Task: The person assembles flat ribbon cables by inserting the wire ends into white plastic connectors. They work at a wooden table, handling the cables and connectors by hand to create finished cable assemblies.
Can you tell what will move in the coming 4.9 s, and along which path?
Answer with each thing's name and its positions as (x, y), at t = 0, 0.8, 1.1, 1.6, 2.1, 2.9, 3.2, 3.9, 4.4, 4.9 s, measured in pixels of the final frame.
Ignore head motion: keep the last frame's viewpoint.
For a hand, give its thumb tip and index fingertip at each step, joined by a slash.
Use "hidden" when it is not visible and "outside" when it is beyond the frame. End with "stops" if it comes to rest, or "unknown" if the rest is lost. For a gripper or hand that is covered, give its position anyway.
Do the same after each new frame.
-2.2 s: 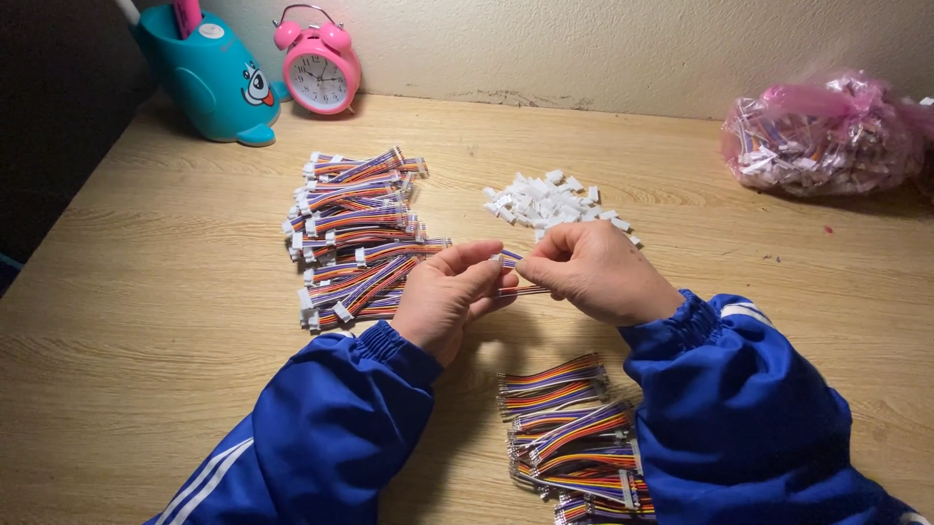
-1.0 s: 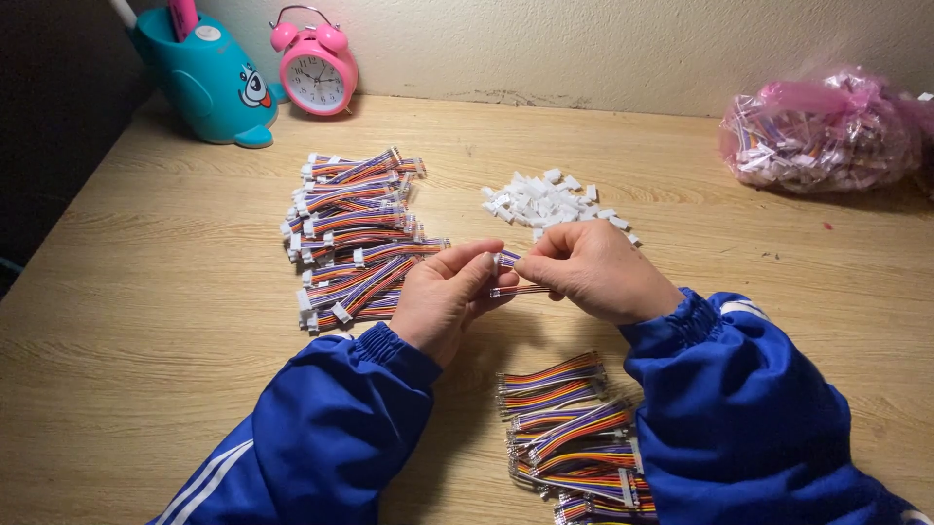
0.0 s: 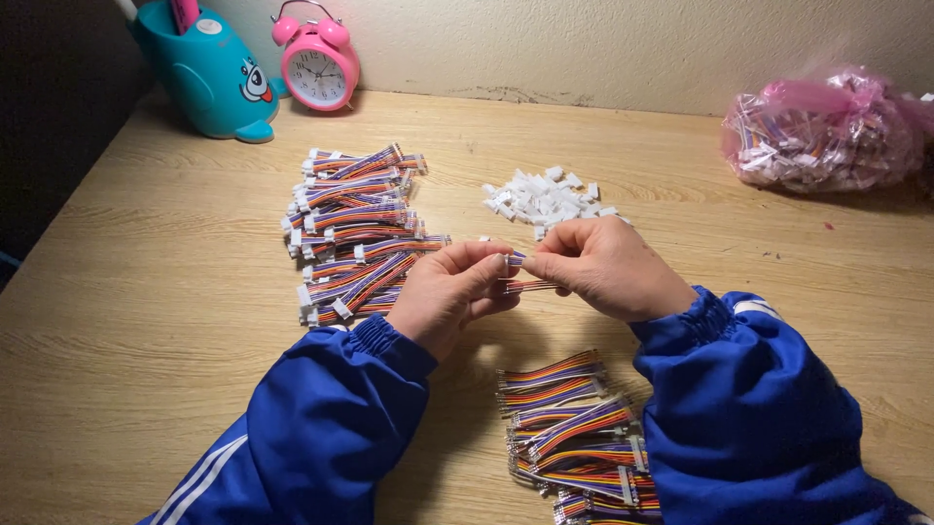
multicolored ribbon cable with white connector: (518, 261) (515, 259) (514, 256) (516, 256) (513, 255) (514, 256) (517, 258) (524, 232) (515, 222) (503, 231)
left hand: (504, 258)/(509, 248) (501, 259)/(506, 251) (508, 267)/(512, 260) (505, 264)/(510, 255) (507, 258)/(509, 252) (513, 262)/(513, 256) (510, 261)/(513, 256) (468, 215)/(475, 216) (523, 231)/(526, 239) (521, 234)/(517, 247)
right hand: (527, 271)/(530, 274) (521, 269)/(524, 279) (524, 277)/(527, 282) (523, 274)/(523, 281) (523, 271)/(521, 277) (524, 269)/(521, 276) (522, 274)/(523, 285) (564, 236)/(565, 251) (552, 227)/(556, 248) (538, 239)/(544, 260)

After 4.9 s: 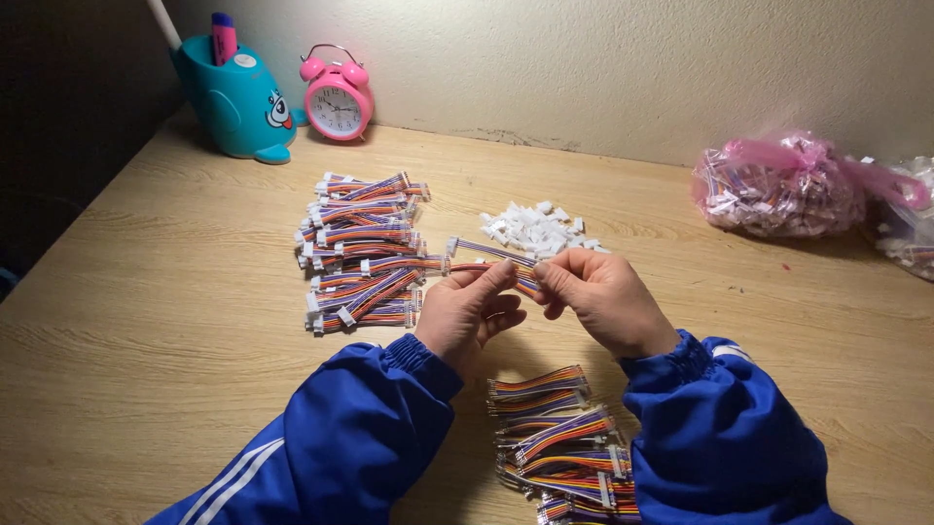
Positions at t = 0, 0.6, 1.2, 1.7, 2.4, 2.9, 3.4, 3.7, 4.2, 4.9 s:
multicolored ribbon cable with white connector: (499, 255) (503, 260) (504, 259) (512, 267) stops
multicolored ribbon cable with white connector: (527, 286) (526, 288) (523, 285) (495, 272) (506, 280) stops
left hand: (515, 259)/(510, 271) (507, 263)/(499, 275) (512, 267)/(502, 270) (526, 279)/(517, 279) (508, 269)/(503, 270) (503, 263)/(503, 278) (504, 263)/(505, 279) (510, 271)/(504, 288) (517, 275)/(511, 284) (507, 269)/(498, 279)
right hand: (531, 264)/(535, 284) (530, 270)/(538, 266) (520, 272)/(532, 258) (513, 286)/(518, 301) (516, 291)/(524, 308) (521, 287)/(527, 303) (520, 285)/(530, 304) (517, 292)/(527, 306) stops

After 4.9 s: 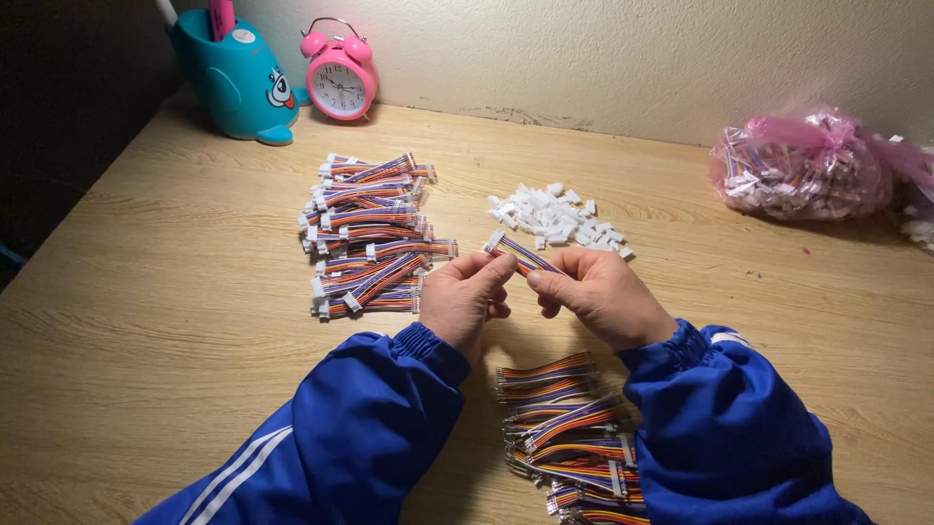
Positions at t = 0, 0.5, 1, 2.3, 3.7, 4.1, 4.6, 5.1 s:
multicolored ribbon cable with white connector: (521, 268) (505, 257) (523, 270) (516, 267) (501, 254) stops
left hand: (517, 255)/(507, 265) (532, 264)/(524, 272) (521, 257)/(514, 268) (509, 250)/(505, 260) (514, 258)/(508, 266) (508, 260)/(509, 266) (513, 261)/(510, 260) (505, 271)/(511, 276)
right hand: (523, 279)/(532, 290) (522, 273)/(533, 289) (523, 283)/(536, 295) (526, 269)/(521, 259) (532, 276)/(534, 279) (534, 273)/(536, 280) (537, 272)/(539, 278) (531, 283)/(536, 291)

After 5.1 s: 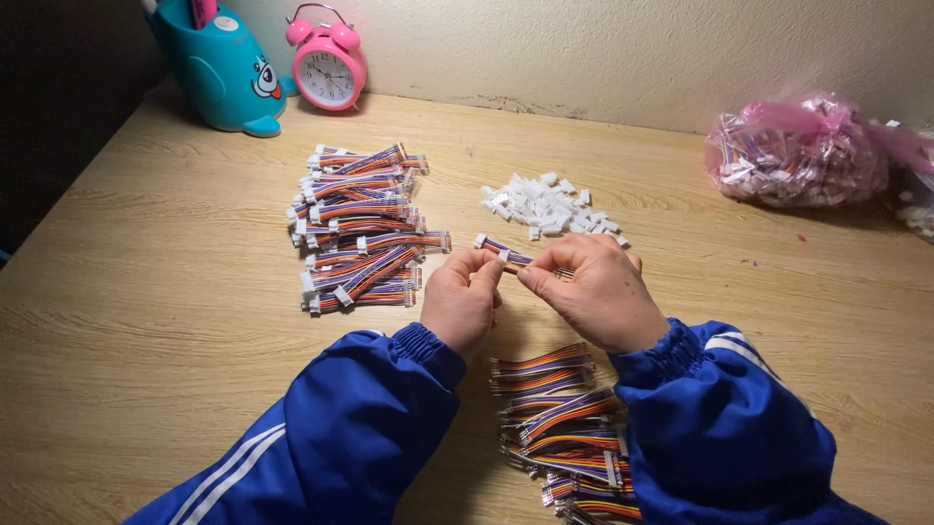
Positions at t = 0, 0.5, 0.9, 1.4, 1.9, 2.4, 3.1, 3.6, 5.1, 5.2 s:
multicolored ribbon cable with white connector: (521, 262) (520, 261) (530, 259) (514, 252) (495, 226) (496, 226) (494, 234) stops
multicolored ribbon cable with white connector: (496, 248) (494, 246) (499, 248) (513, 260) stops
left hand: (498, 261)/(504, 266) (495, 258)/(500, 263) (489, 240)/(492, 237) (492, 240)/(496, 238) (471, 217)/(479, 219) (471, 217)/(479, 218) (475, 229)/(481, 221) (476, 224)/(484, 222) (474, 238)/(480, 223) (475, 238)/(481, 223)
right hand: (523, 273)/(528, 280) (525, 265)/(529, 274) (536, 264)/(537, 269) (515, 262)/(526, 272) (496, 238)/(502, 241) (506, 238)/(512, 242) (507, 245)/(508, 249) (508, 238)/(509, 242) (506, 247)/(512, 250) (507, 247)/(512, 250)

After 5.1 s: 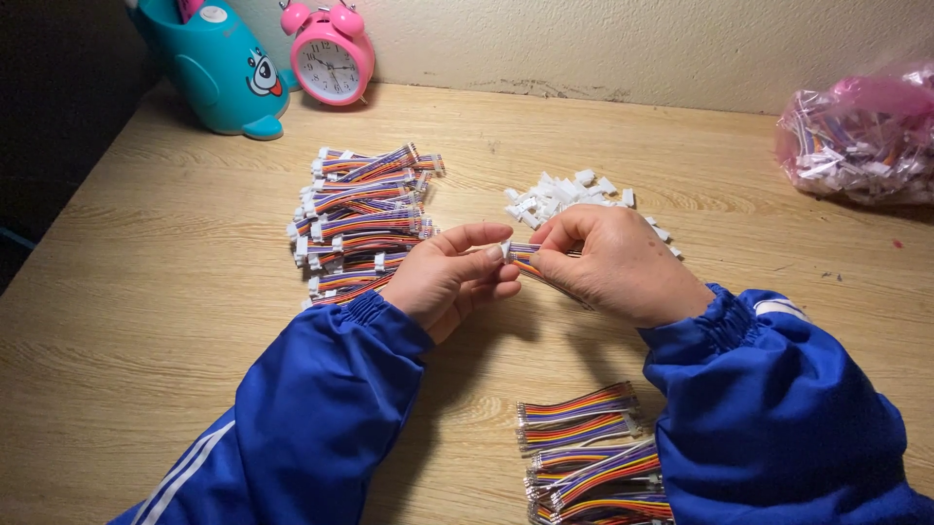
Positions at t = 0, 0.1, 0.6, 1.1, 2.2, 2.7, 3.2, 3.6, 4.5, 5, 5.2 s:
multicolored ribbon cable with white connector: (527, 252) (527, 252) (530, 238) (521, 203) (523, 211) (525, 210) (514, 206) (517, 206) stops
left hand: (500, 252)/(507, 233) (501, 253)/(508, 233) (508, 238)/(511, 218) (500, 205)/(503, 189) (499, 211)/(502, 193) (508, 210)/(508, 190) (512, 211)/(499, 188) (510, 214)/(500, 190) (497, 208)/(500, 194) stops
right hand: (536, 267)/(544, 270) (538, 268)/(545, 271) (537, 258)/(546, 260) (525, 216)/(532, 220) (529, 223)/(543, 229) (534, 224)/(545, 230) (528, 221)/(534, 227) (520, 222)/(530, 224) (530, 221)/(541, 229) stops

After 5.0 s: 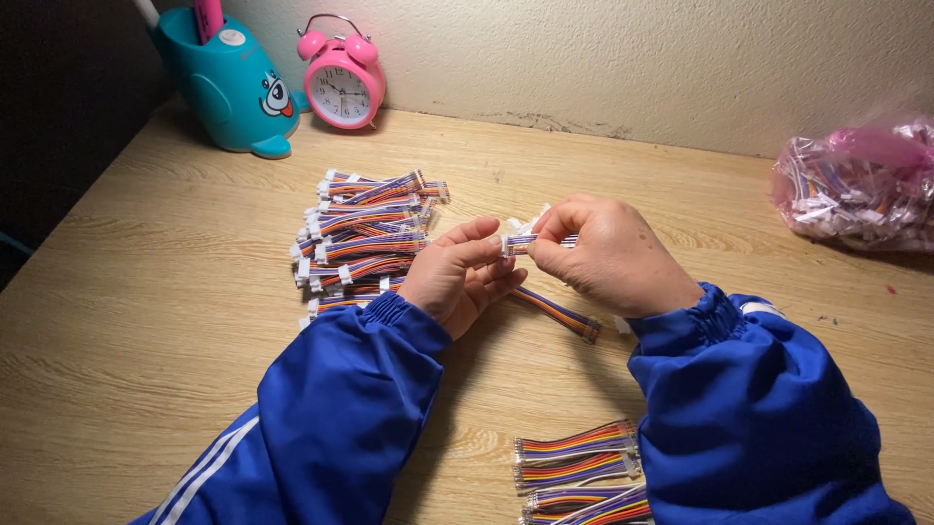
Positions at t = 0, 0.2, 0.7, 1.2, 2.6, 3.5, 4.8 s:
left hand: (502, 241)/(497, 225) (501, 241)/(496, 226) (502, 240)/(497, 225) (504, 240)/(497, 225) (519, 255)/(514, 234) (509, 250)/(515, 226) (517, 255)/(514, 226)

